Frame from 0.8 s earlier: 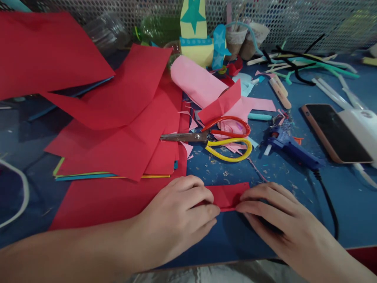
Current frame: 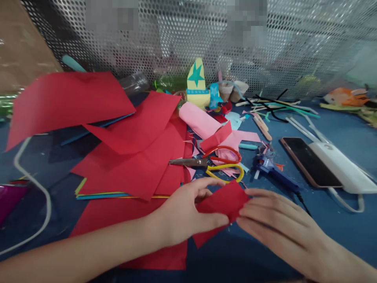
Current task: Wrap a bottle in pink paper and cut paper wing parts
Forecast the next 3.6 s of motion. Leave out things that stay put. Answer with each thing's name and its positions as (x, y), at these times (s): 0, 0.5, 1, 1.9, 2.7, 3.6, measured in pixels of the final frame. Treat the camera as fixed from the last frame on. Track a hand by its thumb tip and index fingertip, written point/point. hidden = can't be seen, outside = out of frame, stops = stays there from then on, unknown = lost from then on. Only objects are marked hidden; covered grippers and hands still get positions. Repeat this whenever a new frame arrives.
red paper strip: (219, 211) (201, 177) (191, 163) (186, 155) (192, 172) (192, 171)
scissors with red and yellow handles: (207, 163) (207, 163) (223, 174) (255, 203) (238, 210) (240, 199)
left hand: (230, 221)/(225, 186) (213, 181)/(214, 178) (204, 170)/(202, 172) (197, 161)/(193, 168) (209, 180)/(205, 179) (208, 180)/(202, 184)
right hand: (255, 220)/(237, 219) (222, 171)/(219, 165) (231, 181)/(221, 168) (262, 240)/(250, 224) (244, 253)/(234, 216) (234, 224)/(245, 212)

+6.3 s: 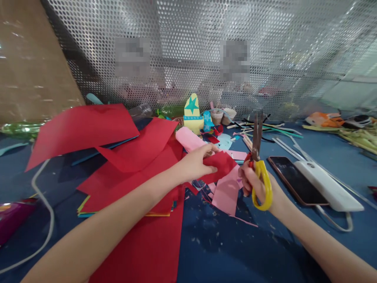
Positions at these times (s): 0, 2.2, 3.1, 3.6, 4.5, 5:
red paper strip: (216, 166) (204, 152) (206, 159) stops
creased red paper piece: (220, 165) (207, 153) (209, 161) stops
left hand: (217, 171)/(220, 159) (217, 153)/(217, 156) (219, 161)/(217, 166) unknown

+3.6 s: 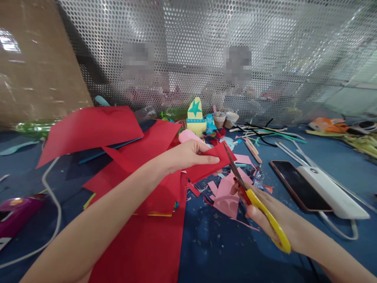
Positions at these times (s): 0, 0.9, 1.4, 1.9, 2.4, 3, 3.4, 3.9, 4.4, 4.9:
scissors with red and yellow handles: (246, 191) (247, 191) (247, 189) (247, 189) (247, 189) (245, 190) (245, 190) (244, 157) (234, 148) (232, 150)
right hand: (244, 207)/(230, 190) (246, 206)/(237, 204) (249, 209)/(244, 206) (248, 207)/(248, 207) (248, 207)/(248, 209) (247, 212)/(248, 209) (244, 205)/(247, 209) (243, 162)/(251, 165) (233, 152)/(234, 150) (224, 146)/(224, 155)

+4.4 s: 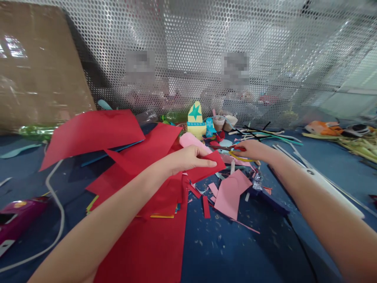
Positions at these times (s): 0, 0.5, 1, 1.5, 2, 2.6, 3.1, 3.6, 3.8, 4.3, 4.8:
red paper strip: (206, 167) (208, 168) (213, 177) (211, 185) (217, 190) (214, 218) stops
creased red paper piece: (208, 168) (209, 170) (213, 174) (211, 183) (196, 178) stops
left hand: (220, 166)/(210, 171) (221, 170)/(213, 175) (211, 190)/(206, 190) (208, 191)/(205, 196) (188, 178)/(190, 166) (202, 227)/(203, 236) (202, 226)/(208, 234) (201, 228)/(208, 234) (203, 226)/(209, 234) (198, 222)/(202, 235) (195, 223)/(196, 235)
right hand: (232, 154)/(234, 152) (224, 149)/(224, 158) (224, 182)/(230, 190) (222, 184)/(226, 190) (227, 182)/(225, 179) (225, 221)/(226, 217) (225, 225)/(224, 232) (226, 226)/(217, 229) (225, 227)/(218, 233) (223, 228)/(218, 232) (222, 223)/(222, 231)

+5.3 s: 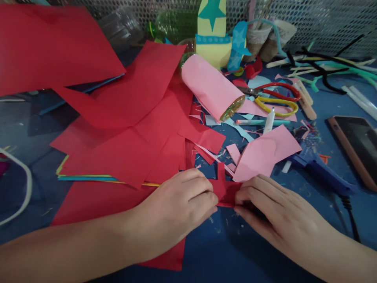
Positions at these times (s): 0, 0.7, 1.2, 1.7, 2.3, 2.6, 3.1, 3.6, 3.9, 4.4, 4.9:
left hand: (214, 202)/(211, 208) (209, 202)/(203, 209) (214, 203)/(212, 209) (215, 203)/(212, 208) (217, 201)/(217, 205) (210, 203)/(213, 205) (206, 199)/(207, 206) (205, 199)/(203, 205) (203, 196)/(203, 204) (206, 195)/(206, 203) (208, 197)/(206, 203)
right hand: (238, 206)/(238, 208) (235, 204)/(233, 208) (235, 200)/(236, 208) (236, 199)/(234, 208) (238, 200)/(236, 207) (250, 209)/(233, 209) (263, 212)/(238, 211) (265, 207)/(240, 206) (267, 208)/(241, 209) (256, 199)/(243, 206) (255, 196)/(241, 203)

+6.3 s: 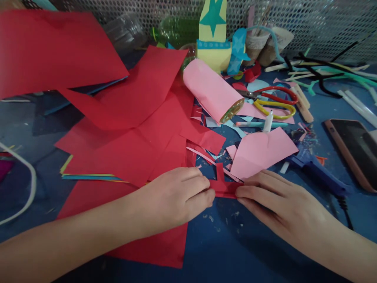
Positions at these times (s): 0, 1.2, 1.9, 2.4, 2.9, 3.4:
left hand: (211, 194)/(207, 198) (208, 190)/(211, 193) (209, 189)/(214, 189) (207, 188)/(211, 191) (209, 186)/(212, 188) (209, 183)/(212, 183)
right hand: (246, 197)/(236, 198) (245, 193)/(236, 195) (243, 192)/(235, 192) (244, 191)/(236, 193) (247, 188)/(236, 189) (247, 188)/(235, 188)

